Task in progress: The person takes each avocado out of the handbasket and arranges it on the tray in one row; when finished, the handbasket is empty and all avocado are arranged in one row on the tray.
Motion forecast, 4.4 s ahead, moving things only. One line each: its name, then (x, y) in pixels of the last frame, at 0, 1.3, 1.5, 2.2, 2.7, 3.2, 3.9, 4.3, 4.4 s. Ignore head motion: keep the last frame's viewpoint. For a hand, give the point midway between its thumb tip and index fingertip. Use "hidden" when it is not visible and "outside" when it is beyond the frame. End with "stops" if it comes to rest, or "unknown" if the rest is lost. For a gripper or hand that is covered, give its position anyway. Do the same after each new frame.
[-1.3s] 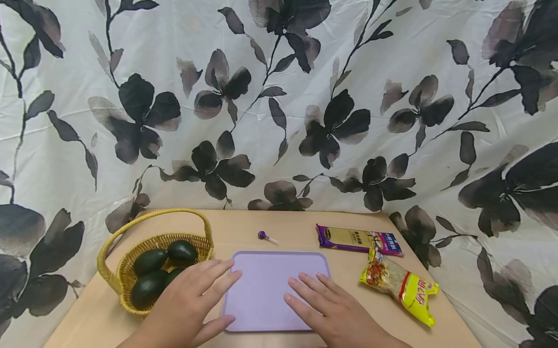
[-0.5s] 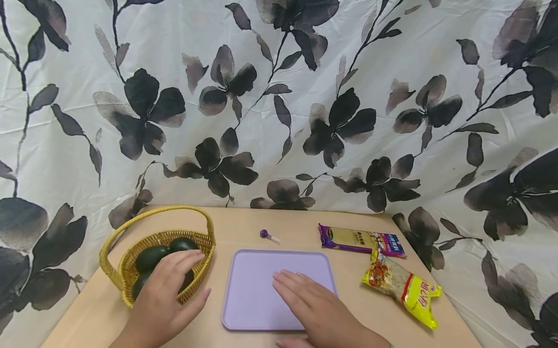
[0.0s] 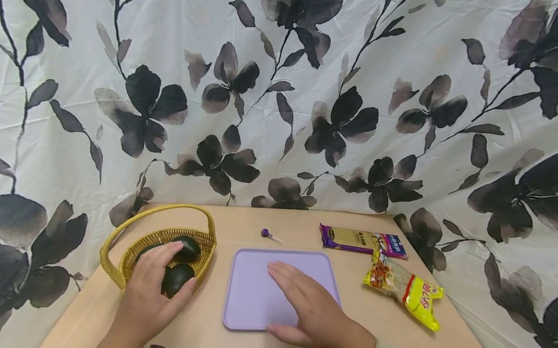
left hand: (184, 265) (103, 250) (98, 248) (101, 252) (100, 259) (104, 261) stops
right hand: (267, 301) (227, 281) (221, 278) (204, 270) (189, 269) (175, 271) (165, 277) (163, 285) (164, 286)

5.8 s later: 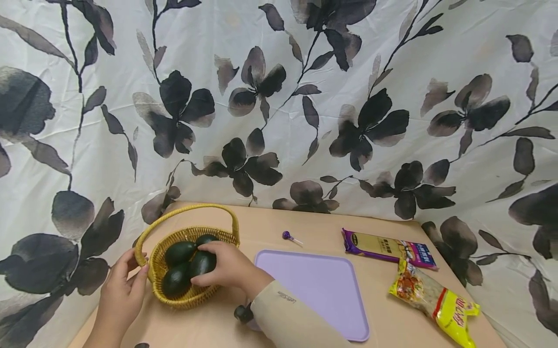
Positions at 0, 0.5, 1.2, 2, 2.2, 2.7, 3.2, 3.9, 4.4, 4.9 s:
dark green avocado: (203, 266) (221, 263) (250, 270) (262, 281) (261, 281) (258, 282) (256, 283) (257, 289) stops
right hand: (191, 265) (209, 261) (241, 270) (252, 281) (251, 282) (248, 282) (243, 278) (230, 265) (215, 261) (204, 262)

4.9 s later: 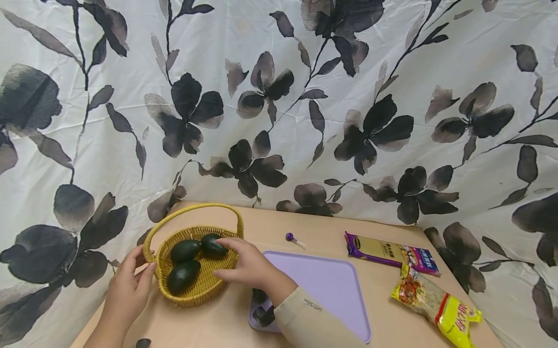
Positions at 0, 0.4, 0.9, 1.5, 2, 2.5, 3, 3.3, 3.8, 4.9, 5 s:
dark green avocado: (183, 276) (183, 276) (183, 276) (183, 278) (181, 277) (182, 278) (182, 279) (183, 277) (189, 267) (219, 260) (222, 260)
right hand: (210, 258) (198, 261) (184, 270) (177, 273) (171, 279) (173, 283) (173, 283) (174, 280) (180, 268) (212, 263) (216, 263)

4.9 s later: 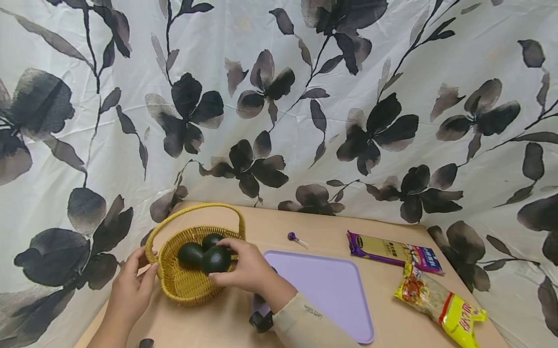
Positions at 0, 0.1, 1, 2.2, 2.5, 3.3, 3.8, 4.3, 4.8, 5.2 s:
dark green avocado: (215, 261) (219, 261) (257, 260) (287, 274) (287, 276) (291, 285) stops
right hand: (208, 264) (213, 264) (252, 262) (281, 274) (283, 276) (287, 288) (286, 286) (284, 279) (274, 267) (262, 255)

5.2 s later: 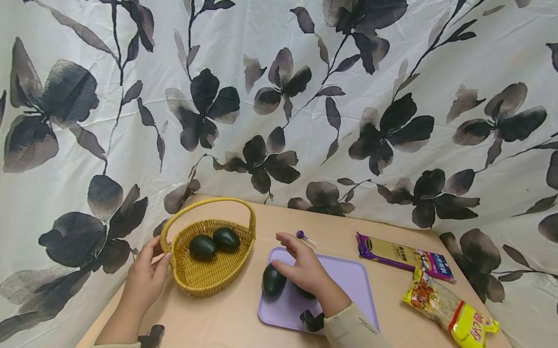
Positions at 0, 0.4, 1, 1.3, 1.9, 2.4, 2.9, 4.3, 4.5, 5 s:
right hand: (272, 250) (257, 241) (234, 233) (225, 234) (220, 231) (215, 231) (216, 234) (214, 243) (214, 242) (220, 244)

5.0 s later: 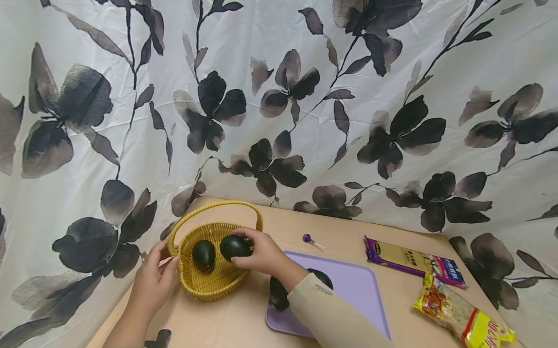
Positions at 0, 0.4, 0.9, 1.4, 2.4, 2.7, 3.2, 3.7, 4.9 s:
dark green avocado: (235, 248) (253, 248) (280, 252) (310, 255) (340, 271) (340, 273) (338, 284) (332, 289) (333, 292)
right hand: (228, 249) (247, 249) (276, 252) (307, 254) (338, 266) (338, 268) (333, 279) (328, 284) (330, 268)

